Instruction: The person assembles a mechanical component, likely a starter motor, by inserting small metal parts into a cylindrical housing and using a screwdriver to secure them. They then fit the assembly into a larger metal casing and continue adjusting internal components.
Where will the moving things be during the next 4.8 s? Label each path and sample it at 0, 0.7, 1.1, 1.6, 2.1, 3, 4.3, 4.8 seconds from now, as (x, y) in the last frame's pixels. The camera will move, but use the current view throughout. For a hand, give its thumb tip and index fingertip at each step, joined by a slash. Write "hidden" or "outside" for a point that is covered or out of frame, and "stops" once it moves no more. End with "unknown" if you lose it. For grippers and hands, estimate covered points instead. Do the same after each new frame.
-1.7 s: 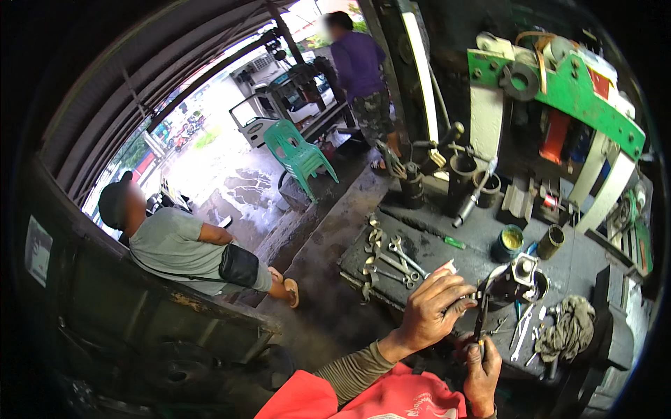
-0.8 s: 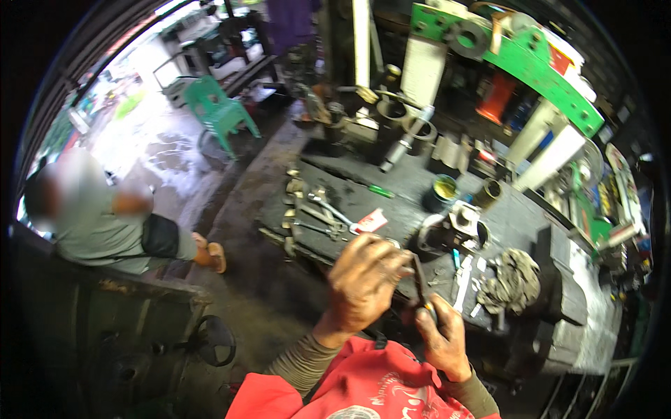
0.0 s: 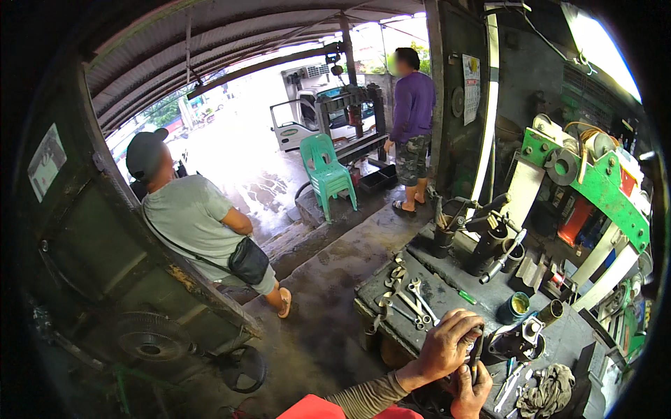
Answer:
round metal brush holder plate: (471, 337) (478, 344) (487, 371) (486, 391) (471, 392) (477, 405) (453, 393) (471, 396)
long-nose pliers: (475, 359) (510, 388) (521, 393) (530, 383) stops
left hand: (477, 330)/(477, 321) (489, 342)/(488, 333) (492, 363)/(498, 355) (491, 373)/(501, 369) (480, 367)/(489, 377) (492, 378)/(492, 391) (458, 373)/(472, 383) (474, 377)/(489, 378)
right hand: (464, 362)/(458, 368) (499, 400)/(488, 404) (517, 398)/(530, 392) (494, 391)/(509, 367) (497, 388)/(500, 377) (486, 410)/(492, 400) (505, 411)/(508, 413) (507, 391)/(514, 390)

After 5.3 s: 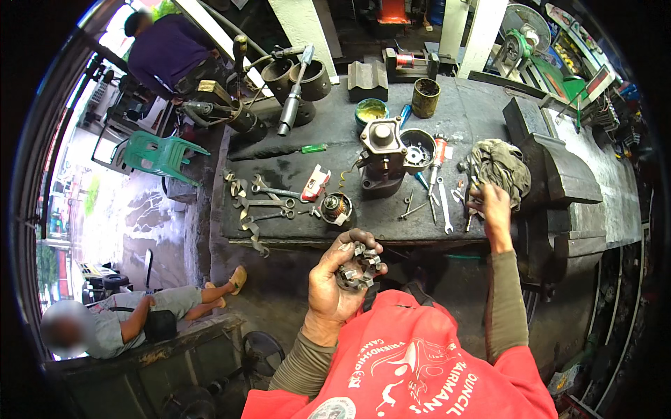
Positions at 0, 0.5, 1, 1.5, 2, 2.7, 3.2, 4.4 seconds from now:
round metal brush holder plate: (358, 266) (350, 253) (326, 257) (341, 261) (357, 264) (351, 283) stops
long-nose pliers: (472, 191) (462, 221) (365, 262) (378, 267) (396, 276) (388, 291) (392, 297) (389, 300)
left hand: (343, 247)/(361, 234) (334, 230)/(356, 227) (312, 231)/(341, 236) (345, 245)/(353, 248) (373, 251)/(373, 261) (366, 265)/(367, 275) (370, 274)/(370, 284) (366, 273)/(370, 280)
right hand: (482, 183)/(476, 186) (478, 235)/(465, 235) (393, 292)/(408, 283) (390, 292)/(408, 293) (396, 297)/(414, 300) (386, 307)/(398, 320) (391, 314)/(402, 322) (387, 316)/(385, 325)

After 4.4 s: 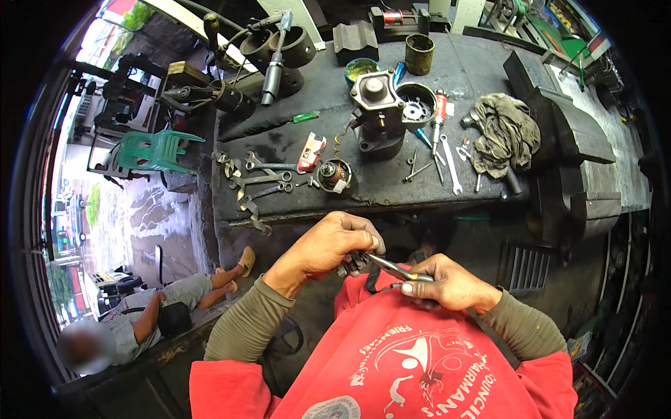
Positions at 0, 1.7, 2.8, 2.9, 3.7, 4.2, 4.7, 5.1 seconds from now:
round metal brush holder plate: (356, 260) (326, 215) (331, 216) (334, 222) (326, 253) (334, 255) (322, 208) (343, 219)
long-nose pliers: (398, 271) (442, 258) (391, 247) (410, 261) (380, 305) (387, 307) (426, 257) (487, 150)
left hand: (372, 242)/(377, 250) (355, 266)/(353, 188) (303, 238)/(327, 131) (306, 246)/(324, 134) (343, 337)/(362, 232) (383, 313)/(370, 243) (262, 193)/(333, 161) (282, 186)/(345, 164)
right hand: (398, 288)/(397, 298) (436, 296)/(428, 292) (377, 271)/(403, 284) (387, 277)/(410, 289) (400, 330)/(397, 358) (405, 321)/(400, 351) (442, 270)/(432, 295) (488, 155)/(499, 146)

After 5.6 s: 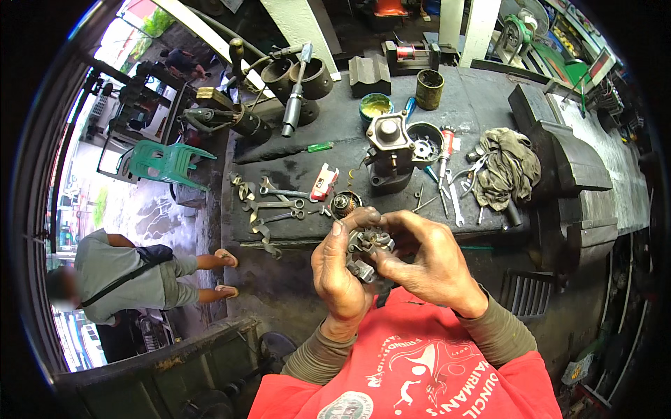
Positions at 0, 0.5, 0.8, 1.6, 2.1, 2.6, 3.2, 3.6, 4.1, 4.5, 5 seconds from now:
round metal brush holder plate: (368, 252) (370, 243) (372, 238) (359, 237) (356, 260) (387, 258) (398, 269) (407, 259) (432, 256) (456, 170) (463, 214)
left hand: (326, 227)/(367, 214) (330, 218)/(368, 209) (343, 210)/(364, 202) (334, 208)/(354, 193) (344, 228)/(366, 229) (380, 234)/(389, 237) (370, 238)/(382, 245) (343, 203)/(338, 192) (350, 170)/(341, 147) (390, 189)/(378, 147) (368, 167)/(384, 131)
right hand: (376, 258)/(379, 228) (379, 246)/(380, 216) (383, 279)/(390, 237) (380, 278)/(402, 216) (396, 271)/(407, 249) (481, 224)/(481, 220) (402, 269)/(400, 252) (410, 258)/(407, 249) (438, 250)/(433, 236) (461, 171)/(444, 136) (466, 210)/(452, 181)

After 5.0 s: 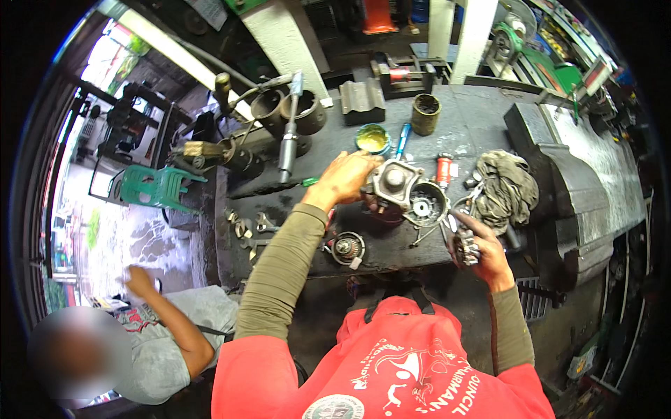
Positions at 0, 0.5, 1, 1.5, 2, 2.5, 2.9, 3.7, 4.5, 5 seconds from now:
round metal brush holder plate: (463, 247) (456, 288) (406, 276) (373, 270) (342, 266) (328, 268) (294, 256) (342, 287) (338, 290) (336, 295)
left hand: (367, 203)/(381, 164) (370, 271)/(335, 243) (362, 270)/(352, 230) (340, 280)/(335, 256) (325, 262)/(331, 244) (306, 259)/(314, 244) (273, 252)/(283, 240) (353, 277)/(348, 266) (346, 276)/(340, 269) (348, 280)/(334, 264)
right hand: (467, 243)/(452, 214) (459, 282)/(447, 272) (406, 276)/(409, 263) (369, 279)/(379, 253) (396, 278)/(403, 251) (405, 280)/(408, 262) (371, 293)/(371, 275) (357, 242)/(354, 233) (348, 245)/(343, 240) (352, 240)/(348, 234)

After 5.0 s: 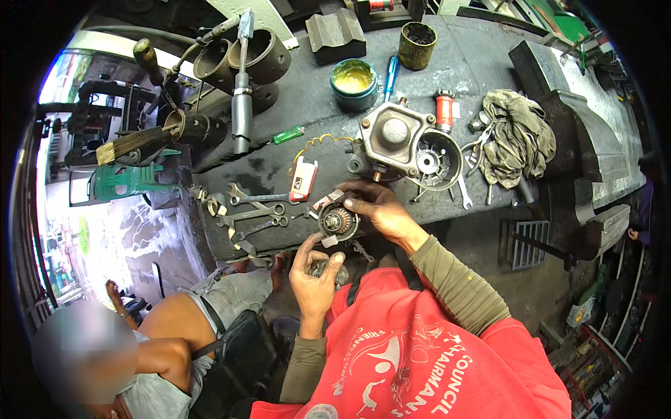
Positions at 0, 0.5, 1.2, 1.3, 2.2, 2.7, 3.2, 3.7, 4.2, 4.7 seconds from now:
round metal brush holder plate: (331, 272) (323, 273) (328, 232) (333, 227) (335, 217) (331, 214) (333, 215) (334, 217) stops
left hand: (343, 253)/(323, 235) (334, 253)/(325, 242) (313, 216)/(322, 201) (322, 211)/(328, 197) (330, 215)/(327, 190) (331, 215)/(326, 193) (332, 216)/(333, 195) (331, 218)/(328, 197) (329, 215)/(329, 200) (329, 222)/(318, 191)
right hand: (341, 203)/(336, 195) (337, 201)/(340, 197) (362, 255)/(333, 235) (354, 244)/(324, 229) (356, 235)/(338, 215) (357, 234)/(341, 217) (357, 236)/(345, 224) (356, 241)/(352, 232) (360, 239)/(354, 234) (375, 235)/(364, 206)

